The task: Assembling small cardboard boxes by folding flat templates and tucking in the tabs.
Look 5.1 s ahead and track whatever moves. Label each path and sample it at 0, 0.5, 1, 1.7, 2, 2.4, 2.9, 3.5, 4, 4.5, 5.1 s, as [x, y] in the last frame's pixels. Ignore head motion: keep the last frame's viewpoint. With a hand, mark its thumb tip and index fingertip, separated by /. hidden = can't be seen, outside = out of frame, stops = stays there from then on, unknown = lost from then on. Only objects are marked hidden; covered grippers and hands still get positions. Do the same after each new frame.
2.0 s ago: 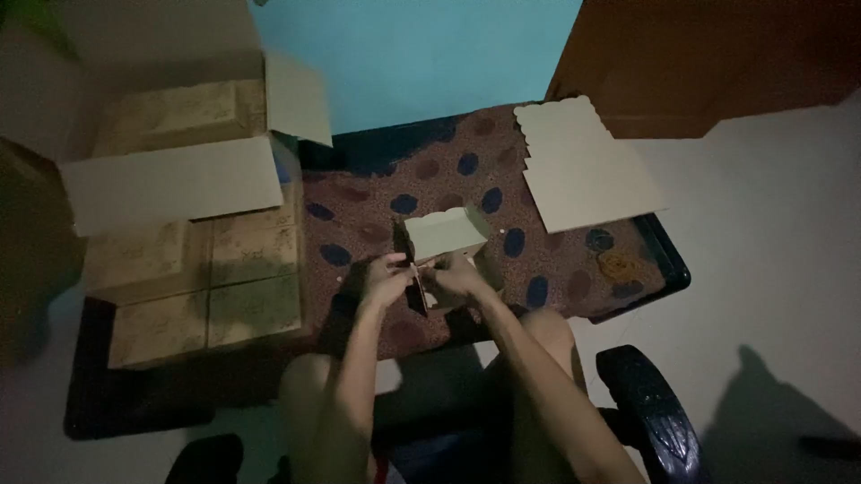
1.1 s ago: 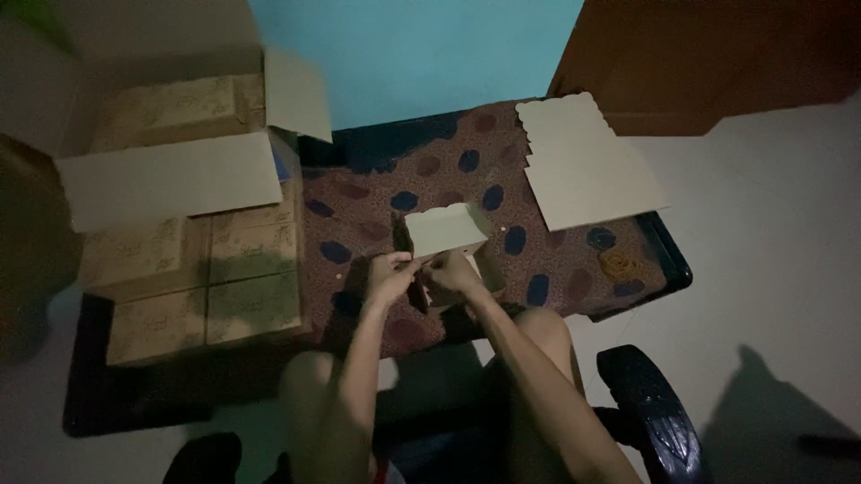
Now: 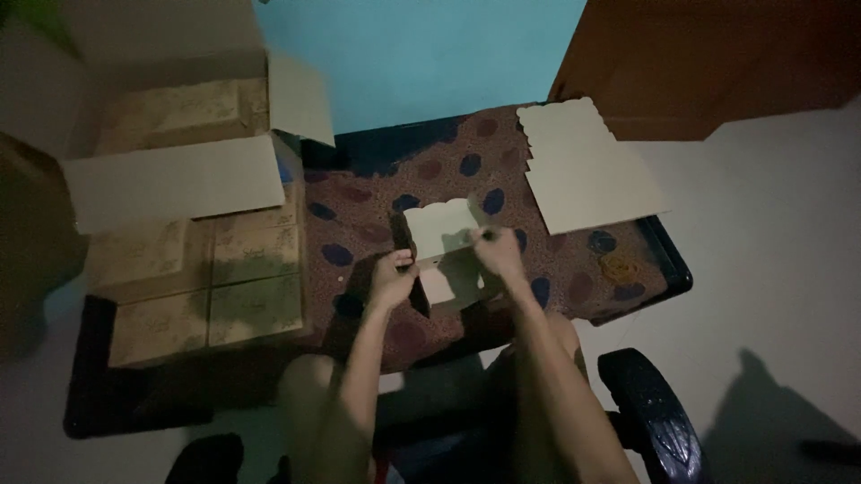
small brown cardboard box with scalloped lid: [448, 258] [449, 256] [440, 256] [440, 258] [442, 261] [437, 264] [439, 264] [432, 269] [418, 274] [409, 276] [431, 269]
left hand: [417, 267]/[409, 256] [417, 266]/[411, 252] [411, 260]/[397, 243] [406, 242]/[391, 231] [399, 233]/[389, 213] [387, 236]/[395, 221] [399, 239]/[405, 229] [404, 240]/[405, 239] [418, 241]/[421, 239] [441, 246]/[444, 246] [379, 241]/[387, 237]
right hand: [474, 235]/[476, 241] [486, 247]/[500, 230] [467, 262]/[476, 243] [474, 228]/[474, 225] [479, 219]/[478, 216] [486, 212]/[478, 210] [478, 225]/[474, 213] [468, 229]/[467, 226] [454, 245]/[456, 243] [447, 249]/[447, 245] [475, 231]/[477, 229]

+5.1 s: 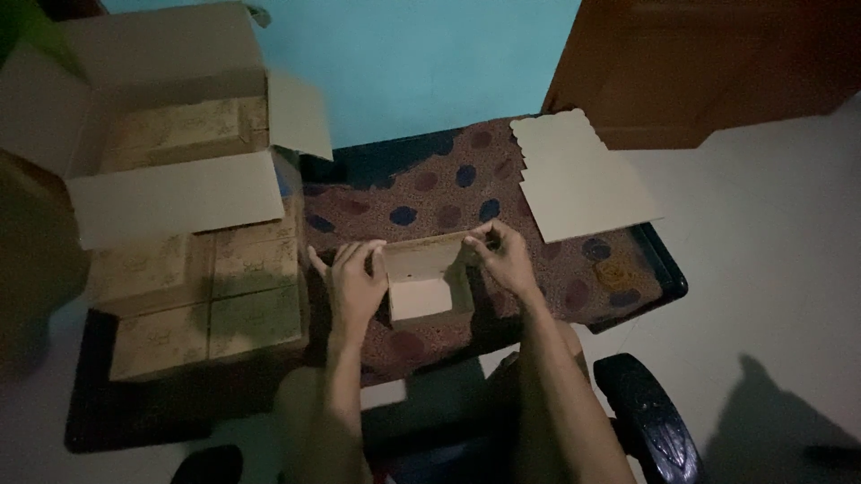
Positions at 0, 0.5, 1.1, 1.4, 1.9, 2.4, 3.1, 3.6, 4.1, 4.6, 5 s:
left hand: [375, 251]/[383, 247] [377, 257]/[383, 237] [387, 243]/[376, 251] [397, 249]/[387, 238] [397, 250]/[390, 231] [401, 247]/[389, 238] [412, 247]/[387, 242] [449, 260]/[436, 230] [443, 249]/[436, 241] [449, 249]/[440, 262] [440, 251]/[435, 246]
right hand: [469, 240]/[471, 237] [474, 238]/[474, 218] [467, 228]/[481, 238] [462, 235]/[470, 234] [461, 237]/[458, 220] [472, 224]/[473, 217] [464, 234]/[461, 233] [457, 239]/[455, 238] [453, 250]/[446, 247] [473, 265]/[483, 274] [448, 251]/[444, 245]

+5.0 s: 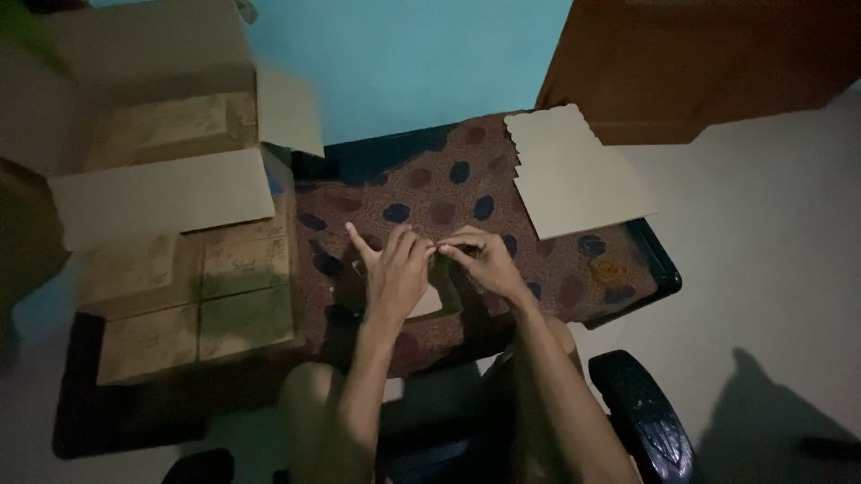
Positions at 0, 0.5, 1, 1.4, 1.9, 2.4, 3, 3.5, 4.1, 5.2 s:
left hand: [433, 249]/[428, 244] [351, 249]/[368, 224] [367, 252]/[374, 239] [368, 250]/[375, 242] [363, 250]/[372, 244] [364, 251]/[372, 244] [371, 263]/[374, 272] [374, 272]/[369, 284] [367, 253]/[369, 246] [378, 251]/[367, 241]
right hand: [441, 249]/[437, 243] [445, 236]/[439, 232] [446, 224]/[441, 211] [380, 258]/[380, 240] [371, 267]/[386, 244] [390, 254]/[387, 246] [405, 263]/[391, 254] [408, 259]/[387, 250] [439, 242]/[422, 232] [446, 242]/[444, 231]

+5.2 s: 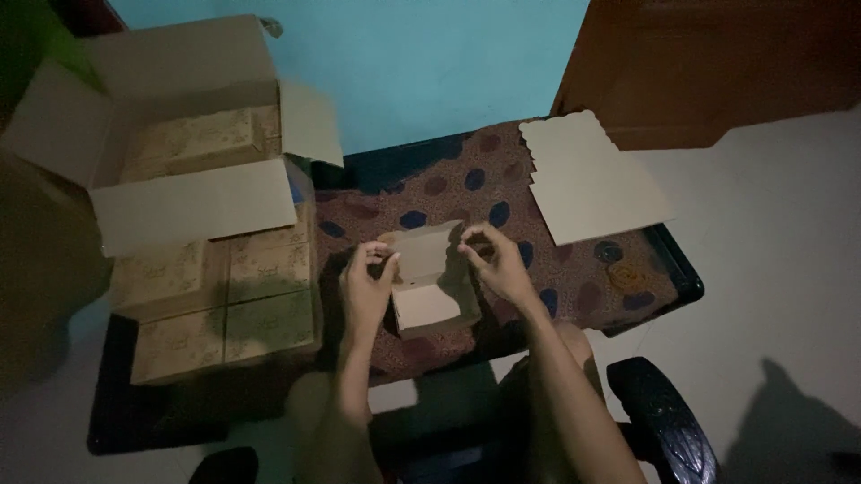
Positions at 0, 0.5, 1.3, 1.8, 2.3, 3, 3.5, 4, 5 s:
small brown cardboard box with scalloped lid: [433, 278] [434, 280] [432, 278] [435, 281] [433, 282] [421, 264] stops
left hand: [396, 256]/[386, 247] [405, 258]/[388, 249] [384, 260]/[382, 235] [405, 263]/[385, 251] [387, 257]/[380, 255] [438, 256]/[442, 254] [447, 255]/[453, 260] [450, 266]/[450, 263] [451, 265]/[449, 265]
right hand: [462, 247]/[460, 236] [457, 245]/[470, 234] [477, 244]/[470, 215] [468, 250]/[464, 230] [478, 248]/[480, 243] [453, 267]/[459, 260] [456, 268]/[461, 254] [468, 265]/[464, 261] [462, 264]/[455, 260]

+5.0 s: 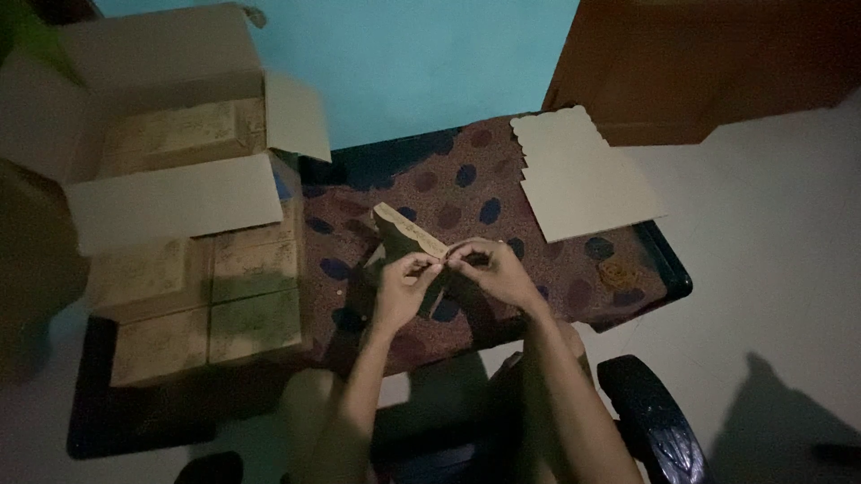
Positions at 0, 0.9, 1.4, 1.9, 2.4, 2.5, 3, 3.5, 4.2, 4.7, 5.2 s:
small brown cardboard box with scalloped lid: [410, 262] [411, 261] [411, 260] [408, 261] [406, 260] [406, 260] [407, 263] [407, 260] [406, 263] [410, 261] [427, 270]
left hand: [441, 263]/[440, 264] [439, 266]/[439, 262] [439, 264]/[438, 261] [435, 258]/[437, 259] [430, 259]/[432, 260] [432, 258]/[434, 261] [439, 256]/[445, 257] [435, 254]/[434, 259] [436, 260]/[440, 255] [433, 262]/[414, 246] [419, 246]/[406, 242]
right hand: [453, 262]/[446, 258] [450, 267]/[449, 263] [452, 270]/[451, 264] [445, 261]/[447, 258] [452, 257]/[445, 251] [452, 258]/[445, 254] [447, 256]/[443, 247] [451, 263]/[446, 256] [448, 259]/[442, 246] [444, 273]/[444, 250] [462, 264]/[446, 236]

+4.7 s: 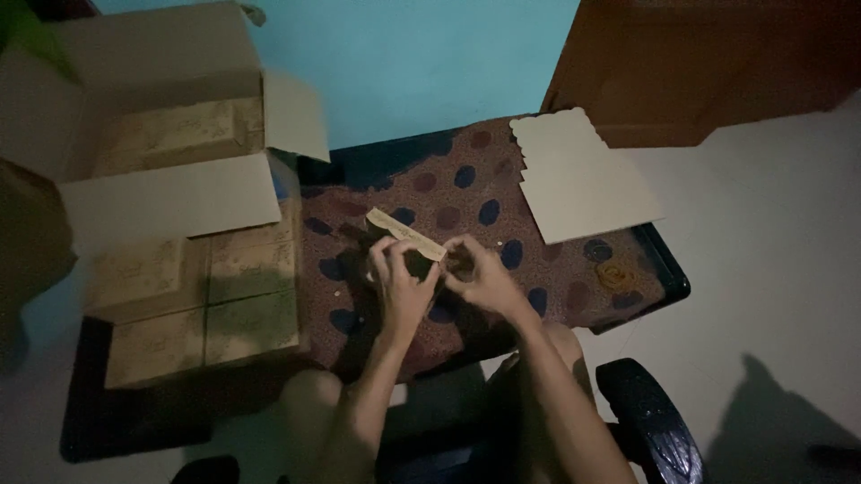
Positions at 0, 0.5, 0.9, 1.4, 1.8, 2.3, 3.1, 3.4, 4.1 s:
small brown cardboard box with scalloped lid: [408, 263] [425, 272] [437, 270] [452, 266] stops
left hand: [431, 264]/[412, 248] [417, 248]/[404, 244] [397, 250]/[406, 236] [418, 264]/[415, 235] [421, 269]/[420, 249] [419, 271]/[421, 251] [409, 261]/[411, 255] stops
right hand: [442, 275]/[442, 252] [460, 267]/[444, 238] [483, 250]/[469, 220] [476, 233]/[487, 218] [425, 253]/[421, 260] [425, 260]/[425, 270] [428, 256]/[424, 255] [429, 259]/[424, 258] [428, 262]/[427, 265]

